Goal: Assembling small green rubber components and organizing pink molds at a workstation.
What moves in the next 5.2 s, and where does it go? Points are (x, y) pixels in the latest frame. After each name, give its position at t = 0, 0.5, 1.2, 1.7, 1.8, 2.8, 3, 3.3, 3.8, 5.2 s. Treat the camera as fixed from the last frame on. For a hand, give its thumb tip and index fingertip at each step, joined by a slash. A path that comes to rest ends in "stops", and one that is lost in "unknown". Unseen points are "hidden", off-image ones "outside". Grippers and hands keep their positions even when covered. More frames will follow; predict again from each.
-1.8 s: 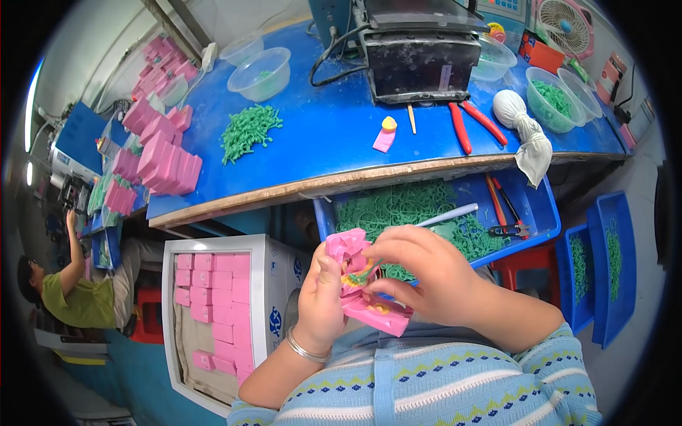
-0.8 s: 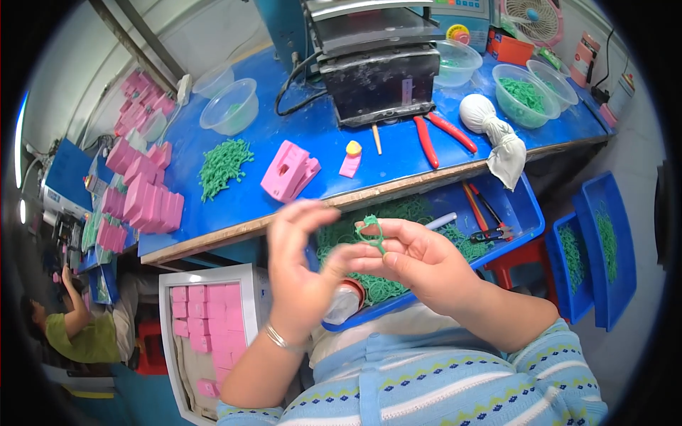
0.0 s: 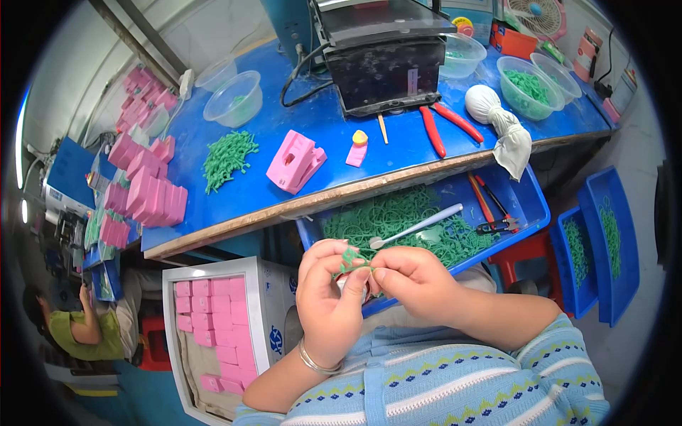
small green molded ring piece: (351, 261) (375, 287) (374, 283) (352, 276) (354, 277) (352, 300) (357, 304) (358, 310) stops
wooden-handled craft knife: (383, 127) (383, 127) (383, 127) (383, 127) (385, 131) (438, 262) (433, 322) (429, 332) (423, 329) (429, 325)
left hand: (365, 269)/(358, 267) (366, 287)/(369, 279) (372, 296)/(366, 270) (352, 285)/(348, 260) (355, 289)/(351, 261) (364, 312)/(354, 286) (368, 317)/(358, 291) stops
right hand: (375, 274)/(373, 287) (377, 269)/(389, 286) (381, 288)/(384, 280) (395, 139)/(387, 129) (397, 144)/(396, 138) (425, 268)/(407, 256) (408, 324)/(391, 307) (398, 326)/(388, 315) (397, 327)/(383, 314) (406, 331)/(384, 316)

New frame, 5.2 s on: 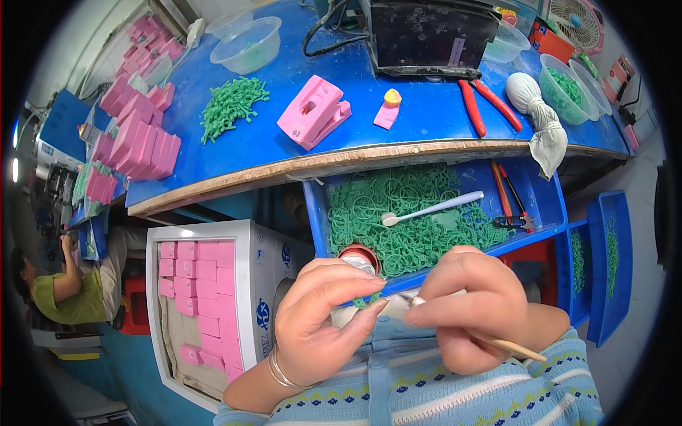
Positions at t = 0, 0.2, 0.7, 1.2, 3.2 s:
wooden-handled craft knife: (477, 333) (469, 323) (479, 318) (476, 323) (468, 336)
right hand: (430, 331)/(413, 314) (426, 326)/(415, 303) (422, 323)/(417, 302) (410, 329)/(407, 308) (400, 329)/(401, 310)

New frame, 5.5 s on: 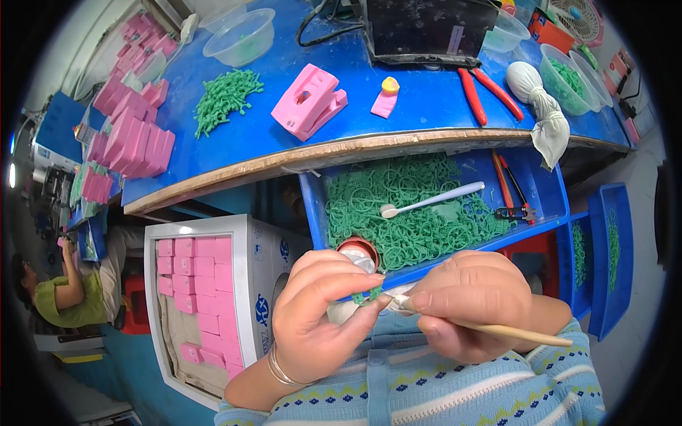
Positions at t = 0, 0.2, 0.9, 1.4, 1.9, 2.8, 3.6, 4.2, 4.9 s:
small green molded ring piece: (367, 295) (365, 295) (369, 298) (373, 298) (378, 296) (375, 294) (376, 289) (378, 292) (386, 292)
wooden-handled craft knife: (477, 326) (475, 326) (476, 311) (475, 317) (457, 339) (475, 309) (456, 277) (435, 283) (440, 279)
right hand: (402, 324)/(406, 304) (400, 322)/(408, 299) (404, 317)/(409, 296) (411, 314)/(416, 299) (424, 309)/(411, 301) (416, 305)/(424, 292) (418, 306)/(421, 269) (400, 317)/(401, 280) (398, 301)/(405, 287)

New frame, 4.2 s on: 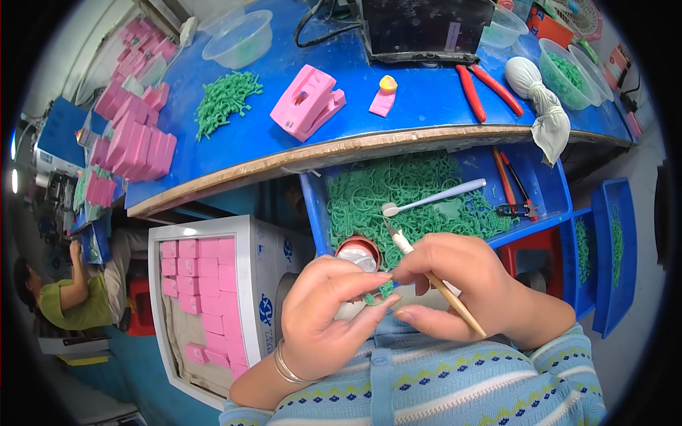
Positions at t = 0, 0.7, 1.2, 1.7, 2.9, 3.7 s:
left hand: (385, 300)/(382, 275) (376, 299)/(383, 274) (385, 307)/(379, 290) stops
right hand: (401, 316)/(402, 279) (400, 300)/(406, 286) (399, 291)/(402, 278) stops

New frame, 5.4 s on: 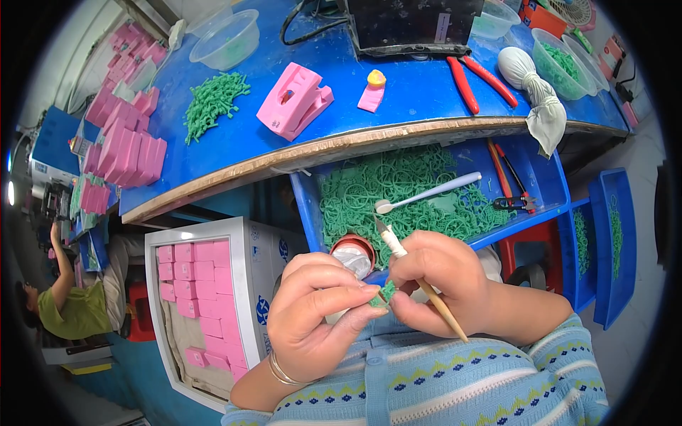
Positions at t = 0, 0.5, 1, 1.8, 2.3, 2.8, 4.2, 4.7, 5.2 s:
small green molded ring piece: (384, 295) (379, 291) (379, 289) (379, 287) (378, 287) (377, 288) (590, 43) hidden hidden
wooden-handled craft knife: (422, 281) (420, 276) (423, 279) (425, 272) (423, 273) (415, 278) (610, 82) (578, 99) (430, 89)
left hand: (382, 310)/(371, 291) (383, 311)/(366, 289) (381, 307)/(365, 289) (375, 304)/(363, 288) (376, 304)/(365, 285) (378, 304)/(363, 287) (329, 402)/(469, 359) (452, 420)/(522, 341) (328, 125)/(284, 95)
right hand: (389, 298)/(394, 282) (385, 301)/(393, 286) (385, 299)/(394, 286) (387, 290)/(391, 276) (388, 288)/(391, 277) (382, 296)/(391, 285) (587, 59)/(586, 65) (549, 65)/(542, 42) (439, 122)/(442, 106)

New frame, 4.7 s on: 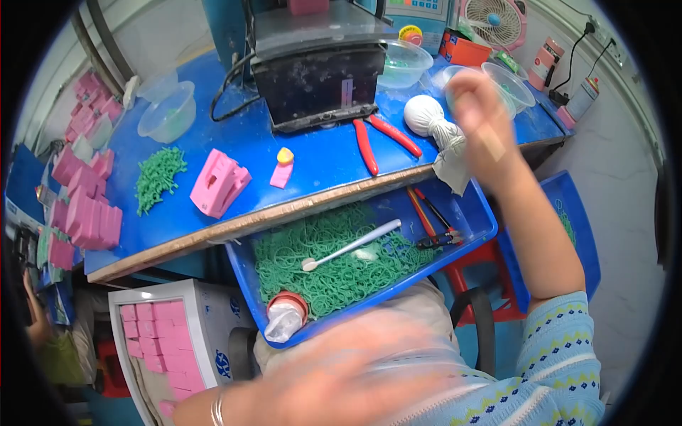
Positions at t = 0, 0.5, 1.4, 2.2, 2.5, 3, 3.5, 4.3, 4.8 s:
pink rubber mold: (220, 183) (232, 178) (251, 295) (249, 303) (272, 300) (269, 298) (282, 302) (309, 331) (293, 300)
wooden-handled craft knife: (485, 133) (339, 155) (334, 146) stops
white cloth powder pouch: (441, 134) (441, 134) (432, 125) (428, 124) (435, 132) stops
small pink mold insert with yellow tip: (282, 168) (282, 168) (282, 168) (282, 168) (282, 168) (307, 174) (265, 284) (308, 310) (288, 300)
left hand: outside/(410, 369) (255, 197)/(218, 172) (222, 247)/(259, 257) (236, 277)/(254, 262) (287, 308)/(273, 267) (254, 296)/(248, 275) (272, 299)/(257, 278) (315, 325)/(304, 304) (291, 301)/(285, 283)
right hand: (448, 111)/(444, 87) (348, 185)/(349, 170) (437, 149)/(439, 107) (435, 138)/(431, 106) (312, 178)/(280, 163) (327, 177)/(302, 161) (303, 273)/(299, 262) (277, 269)/(304, 292) (294, 289)/(291, 273)

